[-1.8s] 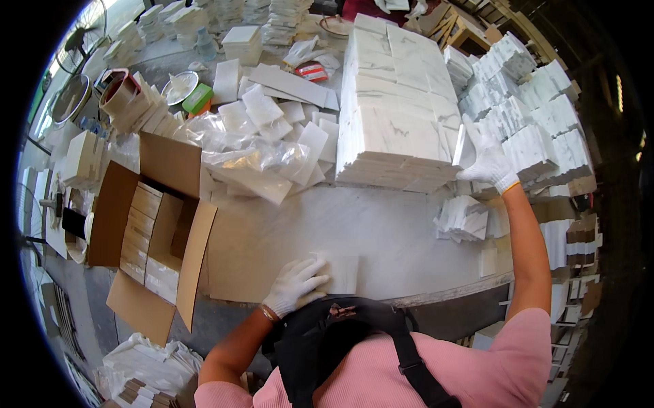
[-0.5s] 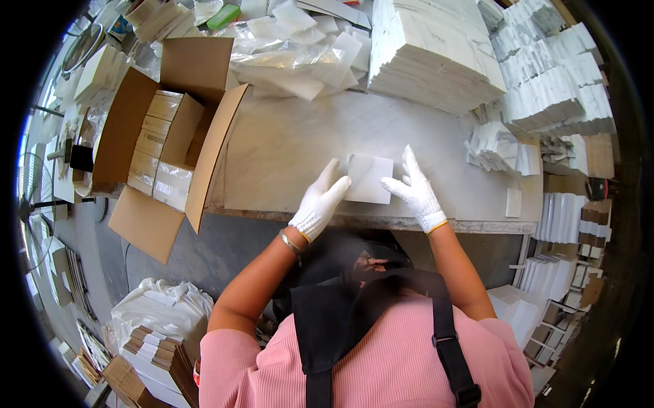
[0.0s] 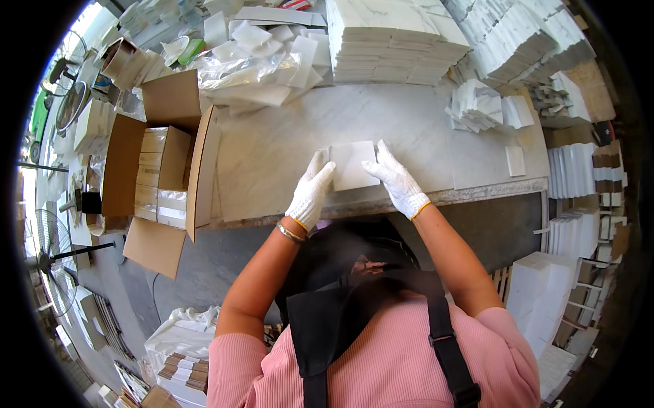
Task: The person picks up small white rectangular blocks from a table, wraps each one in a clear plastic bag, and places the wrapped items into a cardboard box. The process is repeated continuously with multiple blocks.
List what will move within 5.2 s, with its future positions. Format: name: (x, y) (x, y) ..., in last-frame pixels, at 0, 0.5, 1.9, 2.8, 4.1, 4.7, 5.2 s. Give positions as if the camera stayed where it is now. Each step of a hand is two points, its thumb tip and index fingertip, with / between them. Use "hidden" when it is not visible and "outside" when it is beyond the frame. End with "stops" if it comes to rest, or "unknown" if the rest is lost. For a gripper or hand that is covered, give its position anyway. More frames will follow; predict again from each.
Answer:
clear plastic wrap: (353, 202) (353, 202) (352, 237) (352, 252) (356, 245) (364, 210) (358, 126)
left hand: (329, 164)/(318, 153) (331, 233)/(312, 225) (339, 283)/(342, 279) (335, 286)/(336, 291) (346, 292)/(348, 298) (315, 182)/(328, 198) (319, 107)/(332, 112)
right hand: (367, 163)/(380, 146) (385, 225)/(397, 219) (376, 274)/(373, 275) (381, 278)/(382, 281) (369, 270)/(359, 266) (393, 193)/(373, 196) (384, 114)/(382, 106)

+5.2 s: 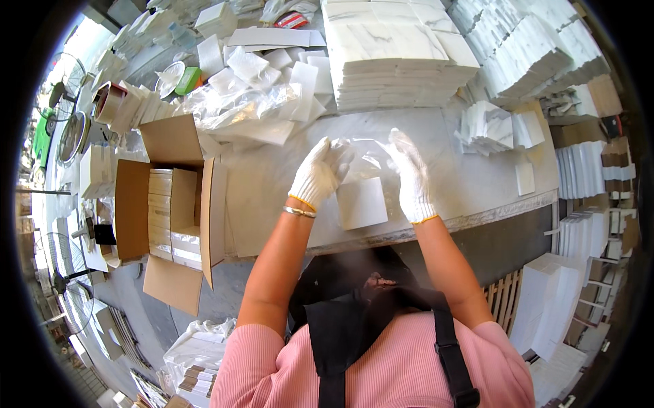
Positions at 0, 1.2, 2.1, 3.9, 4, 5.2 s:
clear plastic wrap: (364, 158) (349, 176) (360, 164) (351, 166) (351, 165) (346, 167)
white marble tile with thin veins: (414, 46) (408, 43) (421, 148) (374, 199) (381, 197) (441, 192)
left hand: (323, 139)/(337, 143) (329, 151)/(339, 155) (346, 139)/(356, 144) (334, 143)/(346, 147) (333, 145)/(345, 149) (327, 167)/(333, 166)
right hand: (390, 149)/(388, 136) (421, 80)/(393, 30) (437, 178)/(420, 107) (378, 219)/(367, 173) (382, 219)/(373, 171) (489, 151)/(487, 104)

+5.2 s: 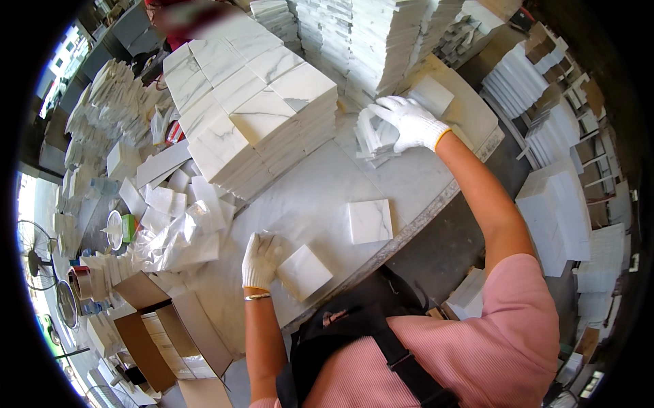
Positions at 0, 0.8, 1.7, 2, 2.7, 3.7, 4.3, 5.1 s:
clear plastic wrap: (286, 237) (288, 234) (291, 227) (284, 233) (286, 248) (285, 231) (286, 246) (326, 293)
white marble tile with grey band: (382, 128) (333, 223) (305, 271) (302, 272) (302, 272) hidden hidden hidden
plain white marble tile: (432, 95) (432, 95) (432, 95) (432, 95) (420, 104) (302, 274) stops
left hand: (270, 246)/(275, 241) (257, 231)/(270, 227) (261, 225)/(276, 221) (255, 234)/(266, 233) (252, 250)/(262, 244) (262, 225)/(276, 220) (251, 235)/(262, 237) (330, 310)/(332, 300)
right hand: (400, 149)/(373, 106) (349, 203)/(325, 189) (318, 286)/(283, 264) (321, 248)/(303, 212) (425, 108)/(430, 77) (323, 280)/(285, 266) (330, 212)/(324, 210) (346, 285)/(340, 285)

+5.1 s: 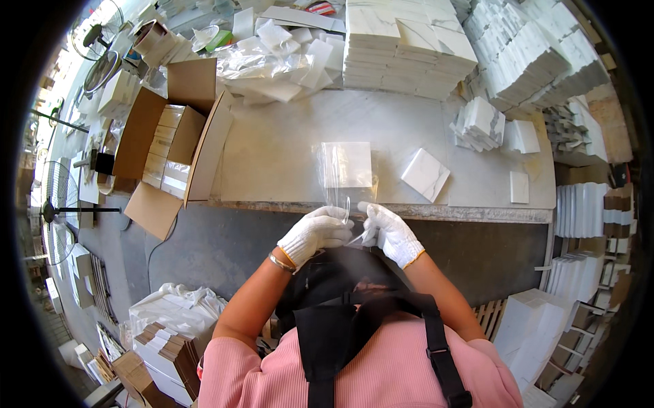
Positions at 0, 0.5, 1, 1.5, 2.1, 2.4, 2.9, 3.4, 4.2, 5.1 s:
stack of white marble tiles: (346, 166) (346, 166) (346, 166) (346, 166) (346, 166) (346, 166) (346, 166) (346, 166) (353, 163) (359, 208)
clear plastic wrap: (347, 202) (349, 213) (355, 215) (352, 210) (345, 204) (345, 206) (353, 205) (354, 211) (354, 161) (359, 208)
white marble tile with thin veins: (425, 174) (425, 174) (425, 174) (424, 177) (352, 167) (345, 167) (352, 164) (352, 164) (355, 162) hidden
left hand: (340, 218)/(346, 214) (330, 214)/(334, 218) (331, 217)/(331, 221) (331, 218)/(331, 222) (333, 215)/(334, 220) (334, 215)/(336, 219) (335, 218)/(335, 219) (333, 233)/(333, 239) (343, 175)/(343, 149) (364, 195)/(366, 178)
right hand: (371, 208)/(361, 208) (366, 221)/(365, 231) (402, 215)/(407, 214) (420, 203)/(425, 156) (364, 188)/(344, 138) (359, 188)/(335, 143) (376, 184)/(398, 157) (372, 212)/(370, 218) (360, 181)/(376, 146) (369, 217)/(385, 201)

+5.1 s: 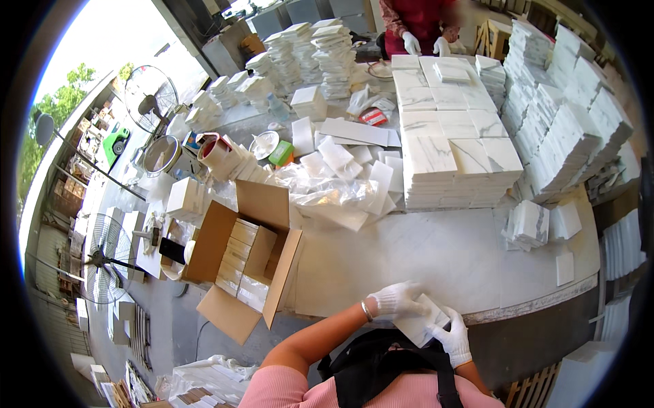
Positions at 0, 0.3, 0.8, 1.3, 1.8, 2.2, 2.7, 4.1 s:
stack of white marble tiles: (420, 319) (426, 318) (418, 311) (402, 280) (405, 285) (409, 280) (401, 278) (254, 246)
clear plastic wrap: (420, 319) (425, 318) (418, 311) (402, 280) (404, 285) (408, 280) (401, 278) (252, 243)
left hand: (426, 311)/(426, 292) (428, 310)/(429, 289) (413, 311)/(411, 278) (396, 301)/(381, 259) (402, 301)/(373, 262) (407, 290)/(393, 265) (407, 296)/(389, 261) (253, 267)/(254, 224)
right hand: (429, 327)/(443, 310) (434, 323)/(438, 309) (428, 320)/(443, 290) (415, 299)/(414, 256) (396, 306)/(421, 254) (415, 298)/(420, 254) (410, 291)/(395, 252) (265, 260)/(258, 221)

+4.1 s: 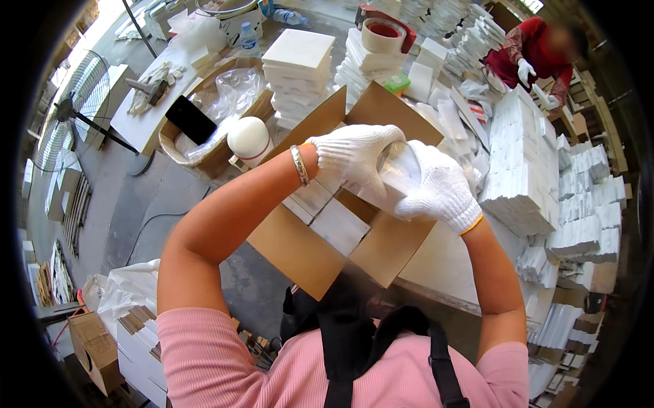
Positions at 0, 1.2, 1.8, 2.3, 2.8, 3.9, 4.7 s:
stack of white marble tiles: (393, 175) (351, 211) (359, 207) hidden hidden hidden hidden
clear plastic wrap: (393, 171) (351, 211) (359, 207) hidden hidden hidden hidden
clear plastic wrap: hidden hidden hidden (462, 164) (421, 137) (517, 198) (542, 185)
left hand: (387, 202)/(395, 148) (344, 205)/(360, 175) (363, 195)/(367, 173) (470, 152)/(467, 130) (435, 141)/(431, 102) (518, 209)/(518, 203) (469, 150)/(466, 140)
right hand: (404, 199)/(411, 150) (348, 222)/(372, 183) (435, 227)/(447, 208) (450, 274)/(465, 260) (451, 273)/(463, 260) (524, 241)/(555, 204) (597, 213)/(588, 211)

